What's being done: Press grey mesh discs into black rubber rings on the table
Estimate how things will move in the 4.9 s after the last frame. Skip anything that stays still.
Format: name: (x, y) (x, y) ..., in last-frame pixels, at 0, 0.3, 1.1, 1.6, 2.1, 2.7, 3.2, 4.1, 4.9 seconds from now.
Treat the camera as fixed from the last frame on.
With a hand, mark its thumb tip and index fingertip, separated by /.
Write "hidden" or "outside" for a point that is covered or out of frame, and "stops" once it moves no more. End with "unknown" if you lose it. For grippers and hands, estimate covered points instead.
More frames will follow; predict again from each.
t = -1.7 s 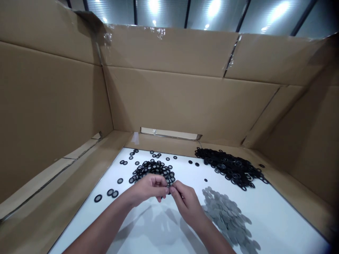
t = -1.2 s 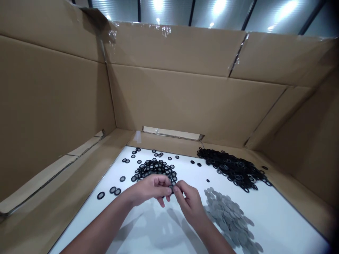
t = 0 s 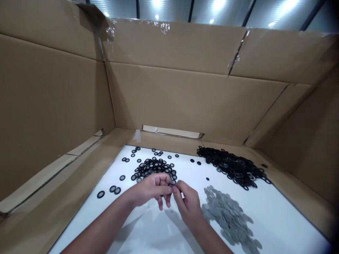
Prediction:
black rubber ring with grey mesh: (173, 185) (173, 184) (171, 191) (169, 196) (174, 184) (171, 189) (172, 189) (174, 186) (177, 174)
left hand: (175, 189)/(170, 190) (174, 186)/(170, 188) (172, 192)/(167, 192) (174, 198)/(164, 198) (176, 184)/(173, 186) (174, 188)/(165, 191) (173, 191)/(168, 192) (176, 190)/(168, 191) (176, 174)/(179, 168)
right hand: (174, 187)/(177, 198) (176, 184)/(177, 198) (173, 191)/(179, 203) (172, 190)/(178, 202) (177, 181)/(177, 195) (174, 183)/(176, 200) (175, 185)/(179, 202) (175, 183)/(181, 199) (180, 171)/(180, 188)

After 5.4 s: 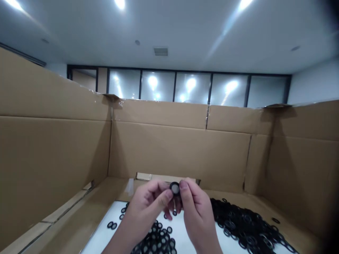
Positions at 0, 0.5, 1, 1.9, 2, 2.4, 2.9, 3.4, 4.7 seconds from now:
black rubber ring with grey mesh: (175, 188) (170, 186) (171, 191) (167, 190) (166, 191) (162, 188) (161, 190) (163, 192) (165, 187)
left hand: (173, 188)/(174, 197) (168, 189)/(165, 204) (170, 191)/(168, 207) (163, 186)/(161, 203) (163, 185)/(162, 200) (166, 189)/(164, 190) (164, 190)/(164, 192) (165, 190)/(164, 193) (158, 188)/(164, 185)
right hand: (182, 182)/(179, 203) (175, 183)/(175, 201) (176, 186)/(179, 205) (171, 185)/(171, 204) (171, 185)/(171, 204) (170, 194)/(164, 184) (165, 197)/(158, 184) (165, 198)/(159, 188) (170, 192)/(169, 190)

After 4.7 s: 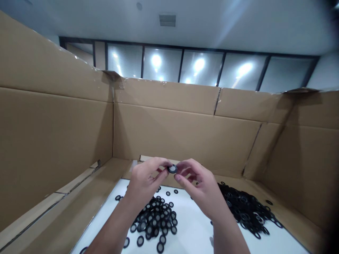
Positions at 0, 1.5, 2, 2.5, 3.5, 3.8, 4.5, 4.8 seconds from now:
left hand: (165, 169)/(171, 167) (173, 174)/(170, 176) (174, 176)/(172, 179) (174, 169)/(175, 174) (170, 170)/(174, 168) (168, 171)/(175, 170) (170, 172)/(174, 172) (170, 173)/(174, 172)
right hand: (177, 174)/(176, 172) (177, 178)/(168, 169) (172, 179)/(171, 174) (175, 175)/(175, 169) (182, 171)/(181, 173) (179, 171)/(178, 171) (181, 171)/(174, 171) (180, 171)/(173, 172)

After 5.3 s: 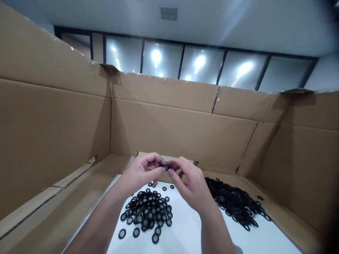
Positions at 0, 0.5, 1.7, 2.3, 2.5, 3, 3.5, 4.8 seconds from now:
left hand: (167, 168)/(166, 168) (167, 169)/(166, 171) (169, 167)/(166, 170) (170, 167)/(164, 172) (165, 167)/(162, 169) (162, 168)/(160, 172) (157, 165)/(157, 169) (180, 185)/(179, 189)
right hand: (171, 171)/(166, 167) (169, 173)/(162, 165) (169, 171)/(164, 161) (166, 171)/(171, 162) (191, 160)/(197, 150) (201, 187)/(202, 183) (198, 184)/(199, 179) unknown

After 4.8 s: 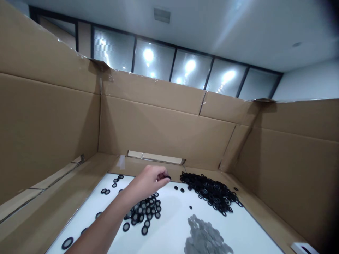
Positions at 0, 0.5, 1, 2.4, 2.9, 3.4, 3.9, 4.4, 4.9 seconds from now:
black rubber ring: (167, 178) (167, 179) (167, 178) (163, 161) stops
left hand: (169, 178)/(168, 182) (170, 180)/(168, 184) (169, 179)/(166, 183) (166, 163)/(169, 162) (165, 160)/(167, 164) (164, 158)/(167, 165) (167, 163)/(167, 167) (166, 160)/(166, 164) (169, 163)/(167, 166)

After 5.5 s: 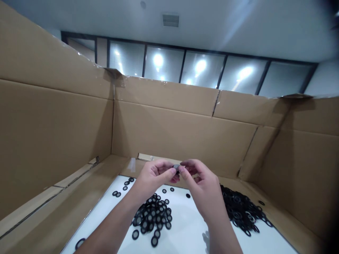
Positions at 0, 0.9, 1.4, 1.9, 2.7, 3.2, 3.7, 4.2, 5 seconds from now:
black rubber ring: (176, 170) (177, 173) (176, 174) (176, 183) (180, 171) (181, 183) (178, 181) (179, 172) (177, 171)
grey mesh disc: (177, 168) (177, 171) (176, 172) (175, 181) (180, 170) (180, 181) (178, 179) (179, 170) (176, 171)
left hand: (178, 170)/(179, 172) (177, 172)/(175, 179) (177, 171)/(174, 179) (177, 184)/(169, 188) (181, 168)/(180, 178) (181, 180)/(173, 188) (180, 179)/(173, 188) (181, 173)/(183, 175) (178, 169)/(180, 176)
right hand: (181, 167)/(181, 169) (181, 169)/(184, 184) (179, 170)/(184, 186) (179, 175)/(187, 194) (186, 169)/(183, 186) (182, 175)/(189, 195) (180, 175)/(185, 192) (185, 170)/(184, 187) (182, 168)/(181, 185)

